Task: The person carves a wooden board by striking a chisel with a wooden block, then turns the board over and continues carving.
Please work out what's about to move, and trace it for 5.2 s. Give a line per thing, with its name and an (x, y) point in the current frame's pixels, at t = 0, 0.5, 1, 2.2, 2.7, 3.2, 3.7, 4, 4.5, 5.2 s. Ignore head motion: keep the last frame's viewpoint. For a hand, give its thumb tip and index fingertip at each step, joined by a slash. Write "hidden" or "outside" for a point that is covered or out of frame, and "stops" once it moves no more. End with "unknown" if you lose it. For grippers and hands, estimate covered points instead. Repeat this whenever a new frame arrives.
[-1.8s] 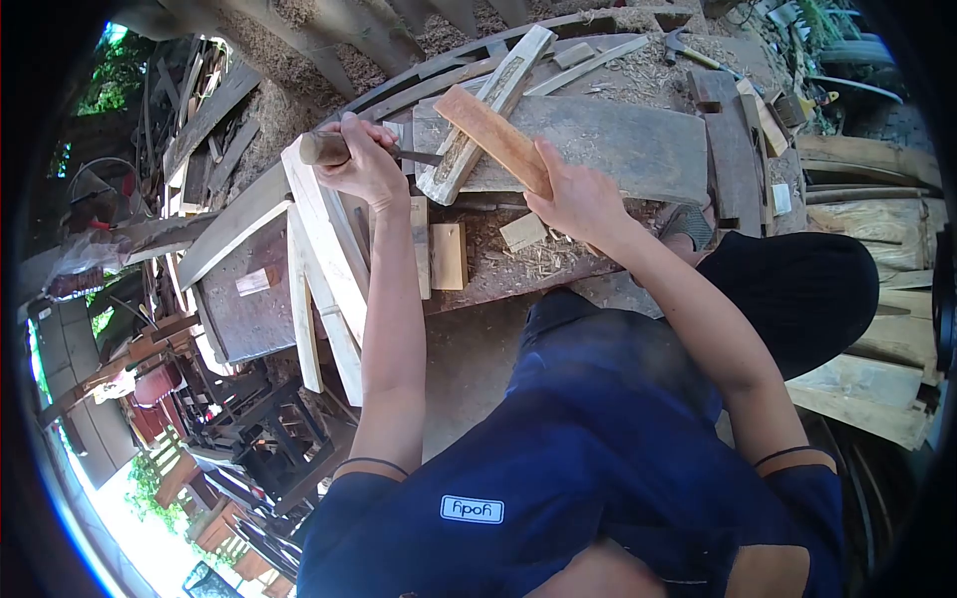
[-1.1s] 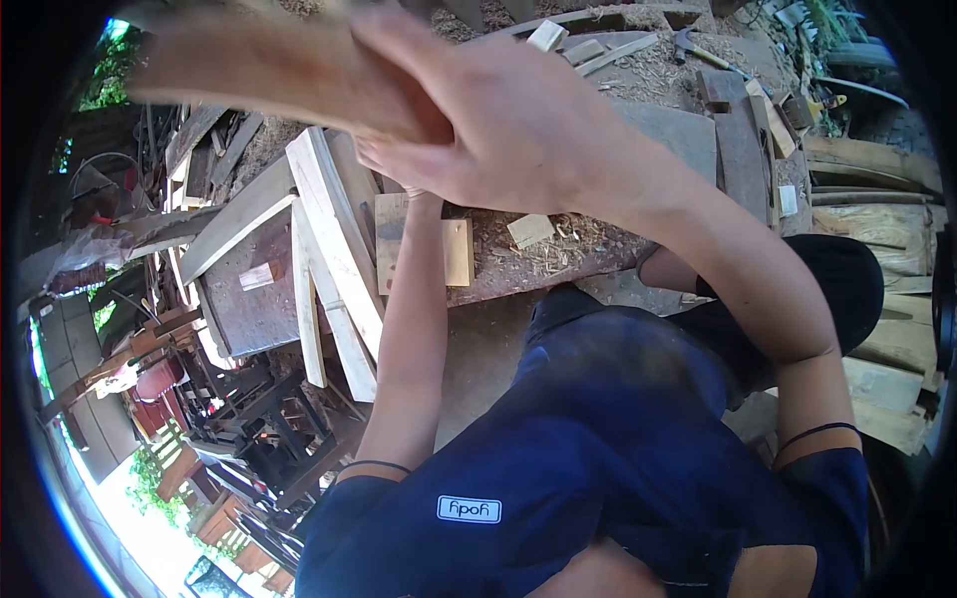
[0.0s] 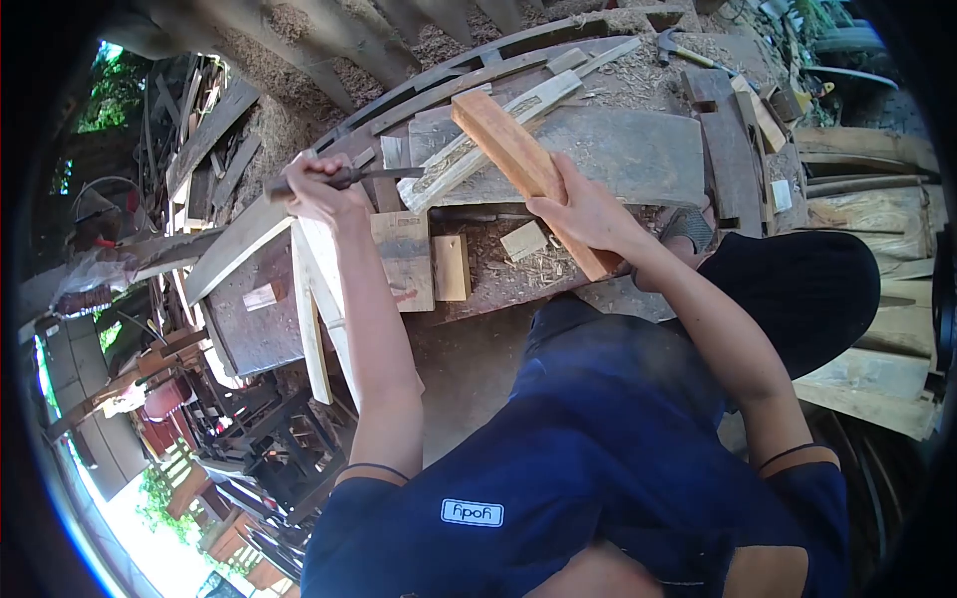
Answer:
wooden-handled chisel: (344, 178) (389, 111) (427, 83) (400, 139) (412, 90) (419, 78) (429, 72) (424, 78) (418, 88) (409, 100)
orange-brown wooden striking block: (531, 172) (554, 158) (565, 129) (560, 156) (559, 157) (559, 157) (564, 62) (472, 56) (430, 31) (563, 153)
left hand: (303, 154)/(301, 166) (386, 77)/(382, 87) (448, 54)/(443, 63) (361, 121)/(362, 132) (422, 58)/(420, 71) (431, 48)/(429, 56) (452, 44)/(439, 54) (458, 59)/(431, 54) (439, 79)/(432, 66) (393, 68)/(386, 72)
right hand: (535, 205)/(554, 160) (552, 168)/(550, 161) (557, 137)/(560, 116) (560, 185)/(580, 138) (563, 190)/(583, 140) (565, 191)/(582, 141) (524, 41)/outside (492, 100)/(487, 28) (451, 97)/outside (567, 192)/(590, 145)

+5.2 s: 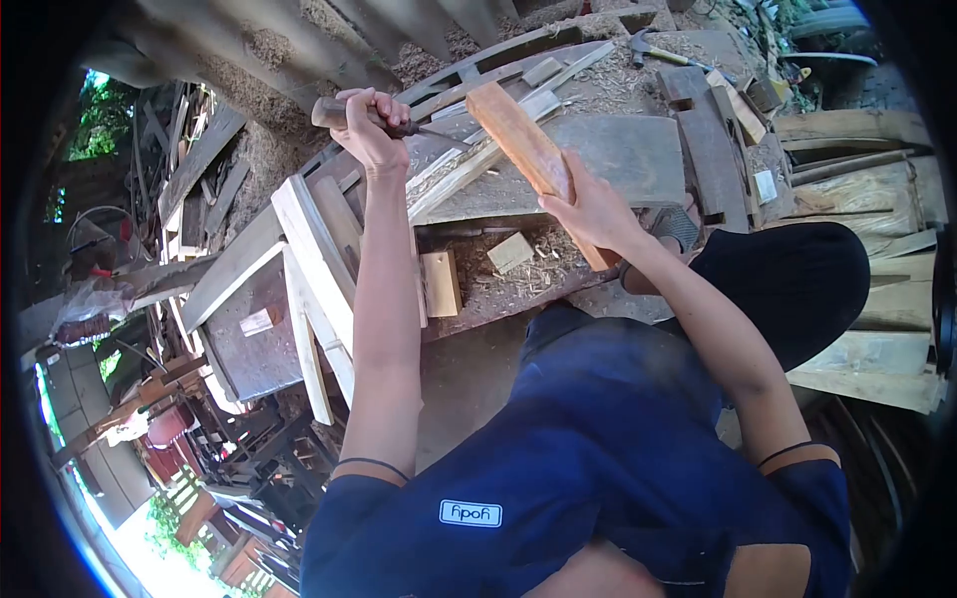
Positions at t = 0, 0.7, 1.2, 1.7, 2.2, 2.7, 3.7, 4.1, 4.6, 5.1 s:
wooden-handled chisel: (386, 124) (404, 90) (411, 80) (418, 82) (429, 73) (429, 81) (430, 97) (414, 122) (390, 119) (409, 105)
orange-brown wooden striking block: (540, 164) (544, 166) (555, 162) (554, 163) (556, 162) (466, 67) (554, 155) (548, 160) stops
left hand: (369, 93)/(362, 98) (422, 58)/(414, 68) (434, 54)/(430, 66) (438, 56)/(432, 66) (447, 50)/(444, 61) (443, 63)/(433, 61) (453, 66)/(446, 77) (419, 94)/(405, 100) (375, 80)/(367, 92) (411, 65)/(402, 78)
right hand: (546, 203)/(567, 154) (552, 202)/(570, 157) (548, 178)/(562, 153) (552, 182)/(564, 157) (552, 181)/(561, 153) (489, 106)/(483, 27) (554, 183)/(574, 137) (558, 199)/(576, 149) stops

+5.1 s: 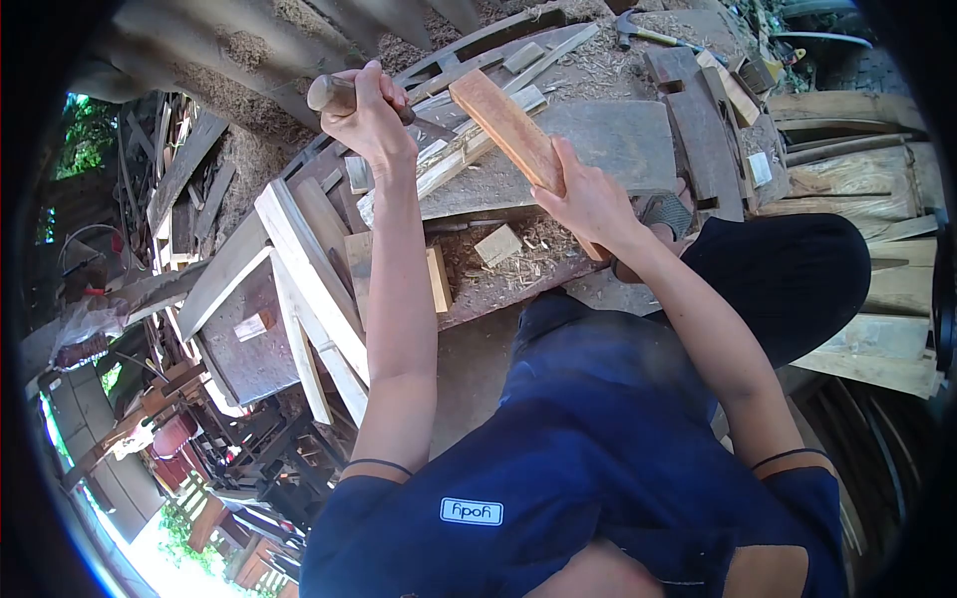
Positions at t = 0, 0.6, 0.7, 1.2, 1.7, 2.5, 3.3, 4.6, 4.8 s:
wooden-handled chisel: (377, 108) (368, 93) (368, 87) (380, 101) (390, 107) (359, 126) (358, 132) (362, 113) (358, 109)
orange-brown wooden striking block: (528, 152) (528, 152) (527, 153) (384, 66) (418, 82) (525, 158) stops
left hand: (376, 64)/(368, 79) (389, 55)/(383, 69) (394, 53)/(388, 66) (414, 57)/(393, 61) (421, 81)/(409, 92) (358, 95)/(341, 104) (351, 89)/(346, 103) (383, 73)/(377, 89) (394, 76)/(385, 89)
right hand: (541, 193)/(560, 142) (541, 193)/(559, 143) (540, 193)/(560, 144) (410, 119)/(434, 43) (445, 136)/(456, 52) (536, 197)/(553, 147) (535, 200)/(553, 148) (536, 199)/(554, 150) (531, 191)/(554, 147)

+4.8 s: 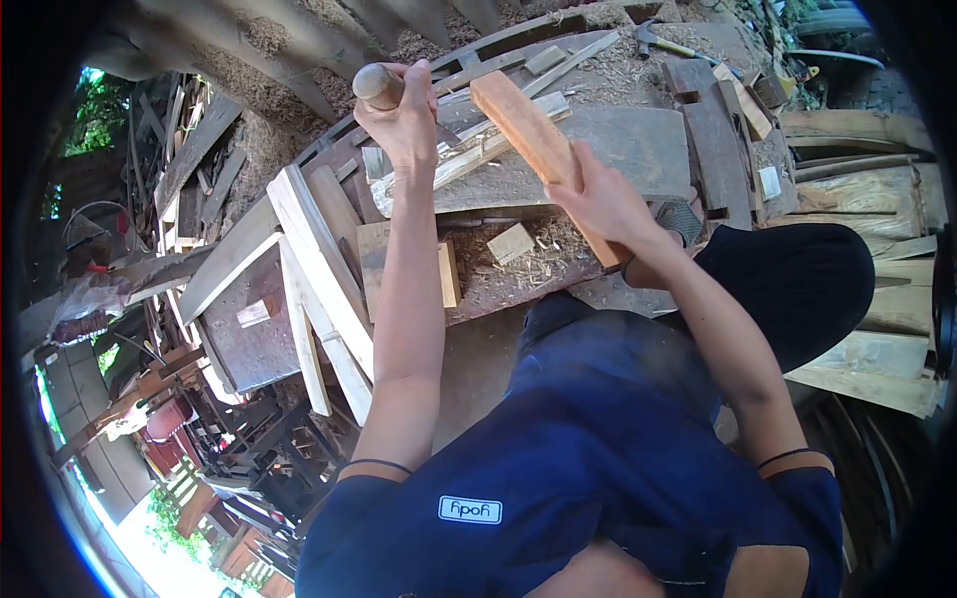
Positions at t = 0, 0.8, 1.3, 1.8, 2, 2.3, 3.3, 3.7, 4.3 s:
wooden-handled chisel: (389, 94) (375, 129) (369, 147) (399, 106) (407, 104) (406, 97) (423, 103) (388, 123) (366, 146)
orange-brown wooden striking block: (549, 157) (418, 106) (539, 167) (539, 165) (540, 166) (541, 166) (444, 57) (534, 130) (537, 171)
left hand: (427, 65)/(417, 76) (438, 51)/(359, 75) (335, 119)/(329, 135) (397, 62)/(391, 78) (404, 57)/(398, 73) (412, 51)/(405, 67) (485, 84)/(450, 62) (373, 82)/(372, 100) (334, 107)/(335, 125)
right hand: (552, 189)/(575, 148) (451, 155)/(450, 71) (547, 203)/(567, 154) (552, 202)/(569, 155) (552, 203)/(569, 156) (552, 202)/(571, 153) (504, 125)/(487, 35) (534, 167)/(554, 115) (550, 208)/(569, 160)

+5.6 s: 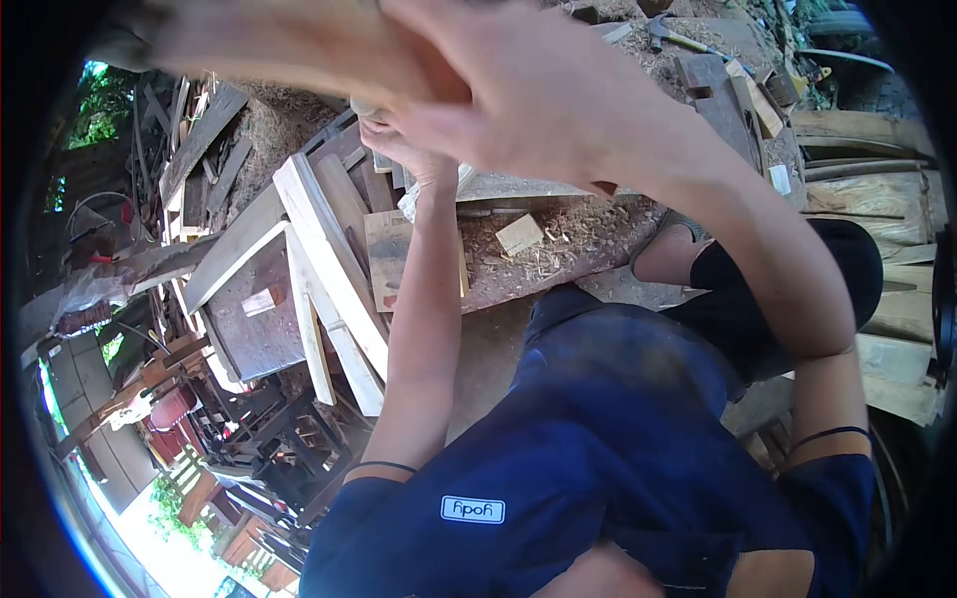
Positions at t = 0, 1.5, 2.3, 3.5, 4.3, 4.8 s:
wooden-handled chisel: (371, 109) (375, 125) (392, 109) hidden (429, 94) (362, 122)
orange-brown wooden striking block: (374, 57) (536, 171) (536, 170) (430, 98) (532, 164) (533, 165)
left hand: (405, 90)/(388, 89) (356, 88)/(354, 108) (389, 69)/(383, 85) (434, 60)/(410, 63) (464, 69)/(449, 76) (351, 82)/(349, 99)
right hand: (413, 118)/(413, 37) (542, 207)/(565, 164) (544, 208)/(566, 169) (450, 141)/(457, 49) (538, 201)/(564, 172) (540, 203)/(565, 173)

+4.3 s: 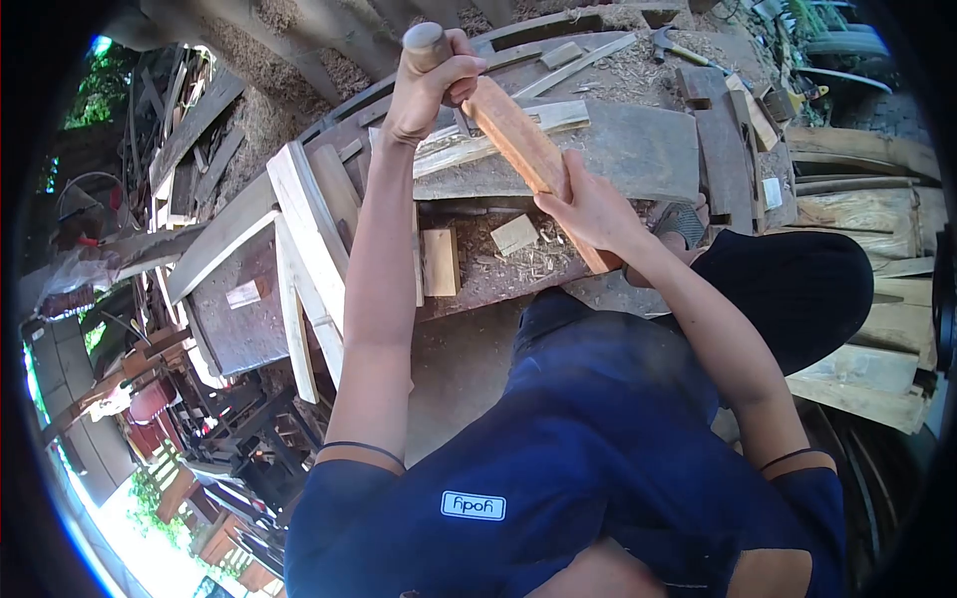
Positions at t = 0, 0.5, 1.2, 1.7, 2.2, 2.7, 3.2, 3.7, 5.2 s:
wooden-handled chisel: (444, 82) (372, 106) (386, 78) (375, 107) (366, 132) (445, 62) (455, 47) (461, 70) (465, 38)
orange-brown wooden striking block: (537, 161) (537, 163) (519, 94) (433, 92) (586, 155) (601, 156) (603, 102) (594, 74) (594, 102)
left hand: (481, 60)/(466, 66) (366, 63)/(362, 81) (420, 54)/(420, 67) (434, 72)/(419, 69) (325, 98)/(332, 117) (436, 16)/(433, 35) (483, 13)/(480, 24) (480, 34)/(473, 46) (493, 13)/(486, 25)
right hand: (542, 198)/(568, 172) (543, 201)/(568, 173) (496, 112)/(513, 62) (454, 128)/(463, 51) (580, 179)/(595, 159) (596, 177)/(614, 158) (595, 130)/(605, 96) (575, 84)/(585, 63) (585, 117)/(601, 108)

